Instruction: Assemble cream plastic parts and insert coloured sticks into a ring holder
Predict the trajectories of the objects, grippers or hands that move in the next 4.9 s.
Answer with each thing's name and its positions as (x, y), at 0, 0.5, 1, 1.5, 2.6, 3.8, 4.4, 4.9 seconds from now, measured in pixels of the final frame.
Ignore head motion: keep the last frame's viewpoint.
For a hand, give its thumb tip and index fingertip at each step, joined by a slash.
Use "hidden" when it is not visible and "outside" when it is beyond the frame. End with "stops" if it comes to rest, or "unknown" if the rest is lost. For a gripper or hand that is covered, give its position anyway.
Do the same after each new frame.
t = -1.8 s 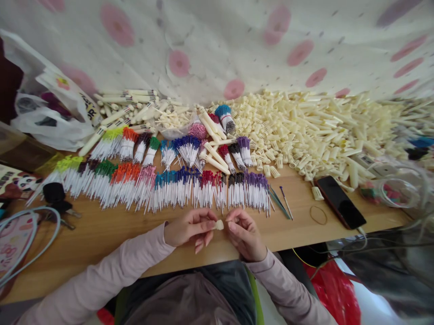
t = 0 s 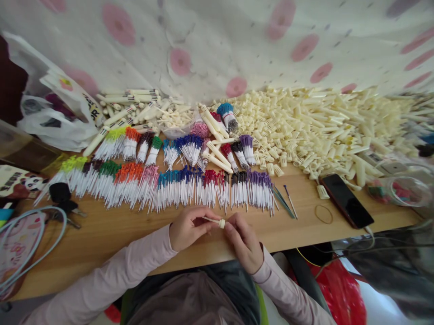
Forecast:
cream plastic ring holder with stem: (221, 223) (220, 224) (222, 222) (221, 223) (222, 226) (222, 225) (223, 226) (194, 165)
left hand: (221, 224)/(220, 221) (218, 219)/(207, 235) (217, 217)/(213, 227) (218, 220)/(214, 225) (220, 228)/(220, 231) (219, 226)/(211, 244) (217, 228)/(220, 234) (185, 166)/(194, 161)

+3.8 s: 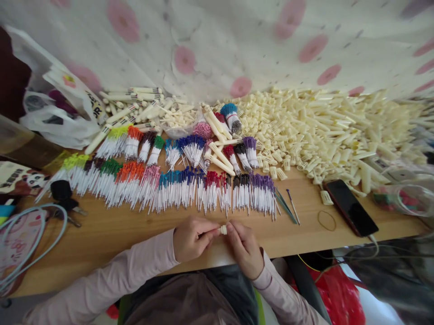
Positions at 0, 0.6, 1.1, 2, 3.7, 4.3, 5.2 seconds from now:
cream plastic ring holder with stem: (223, 229) (224, 230) (197, 169) hidden (185, 210) (172, 201) (184, 214)
cream plastic ring holder with stem: hidden hidden hidden hidden (195, 216) (184, 213) (194, 227)
left hand: (220, 230)/(211, 248) (218, 232)/(221, 238) (188, 169)/(197, 165) (309, 160)/(309, 162) (189, 219)/(190, 215) (179, 206)/(182, 217) (189, 222)/(188, 231)

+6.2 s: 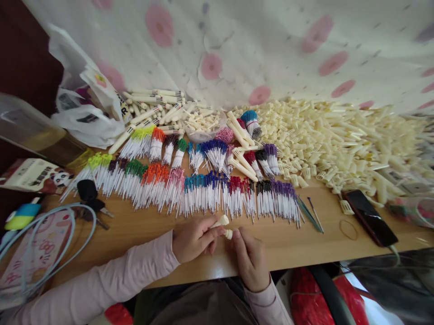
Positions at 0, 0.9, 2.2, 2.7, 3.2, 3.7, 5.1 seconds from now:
cream plastic ring holder with stem: (222, 221) (225, 225) (229, 234) (228, 237) (228, 237) hidden hidden
cream plastic ring holder with stem: (228, 234) (229, 233) (231, 239) (231, 248) (230, 246) (210, 208) (225, 224)
left hand: (226, 226)/(216, 239) (229, 231)/(220, 248) (219, 234)/(225, 235) (223, 243)/(222, 238) (224, 240)/(225, 238) (208, 215)/(222, 213) (224, 224)/(221, 227)
right hand: (235, 234)/(233, 250) (234, 235)/(230, 245) (234, 233)/(232, 248) (233, 235)/(234, 252) (231, 230)/(231, 248) (232, 104)/(234, 105) (245, 224)/(247, 230)

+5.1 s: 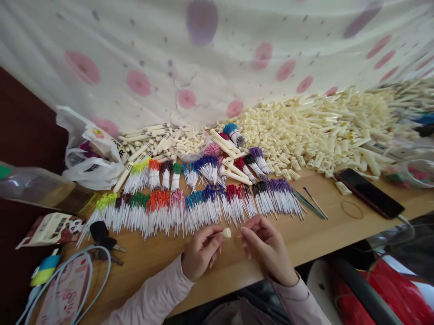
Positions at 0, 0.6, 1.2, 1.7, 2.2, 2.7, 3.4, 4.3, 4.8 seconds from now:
cream plastic ring holder with stem: (227, 233) (229, 238) (228, 245) (233, 242) (232, 240) (231, 240) (228, 233) (227, 241) (223, 245)
left hand: (224, 233)/(226, 237) (227, 240)/(231, 243) (226, 240)/(230, 261) (230, 244)/(235, 238) (231, 242)/(234, 239) (229, 240)/(233, 235) (224, 233)/(225, 228) (224, 234)/(221, 248) (220, 242)/(225, 248)
right hand: (243, 228)/(247, 233) (238, 236)/(237, 226) (235, 245)/(235, 246) (242, 232)/(243, 250) (243, 238)/(237, 227) (239, 235)/(234, 225) (235, 235)/(230, 224) (231, 243)/(229, 247) (226, 246)/(228, 259)

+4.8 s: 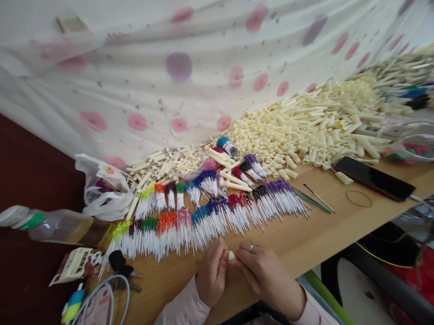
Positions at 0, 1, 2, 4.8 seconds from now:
cream plastic ring holder with stem: (231, 255) (225, 245) (222, 243) hidden
left hand: (226, 253)/(233, 259) (222, 241)/(224, 242) (218, 237)/(224, 238) unknown
right hand: (233, 257)/(238, 270) (228, 248)/(230, 258) (218, 242)/(224, 260) unknown

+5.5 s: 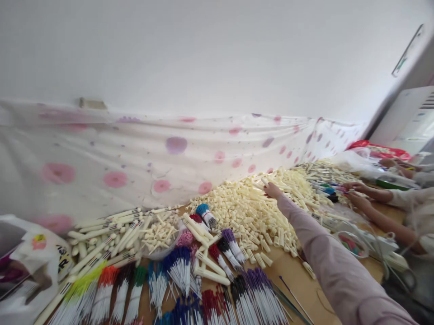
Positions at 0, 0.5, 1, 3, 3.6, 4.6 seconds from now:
cream slotted pen top: hidden hidden hidden (246, 247) outside outside
right hand: (257, 187)/(258, 186) outside outside (242, 253)/(240, 252) outside outside

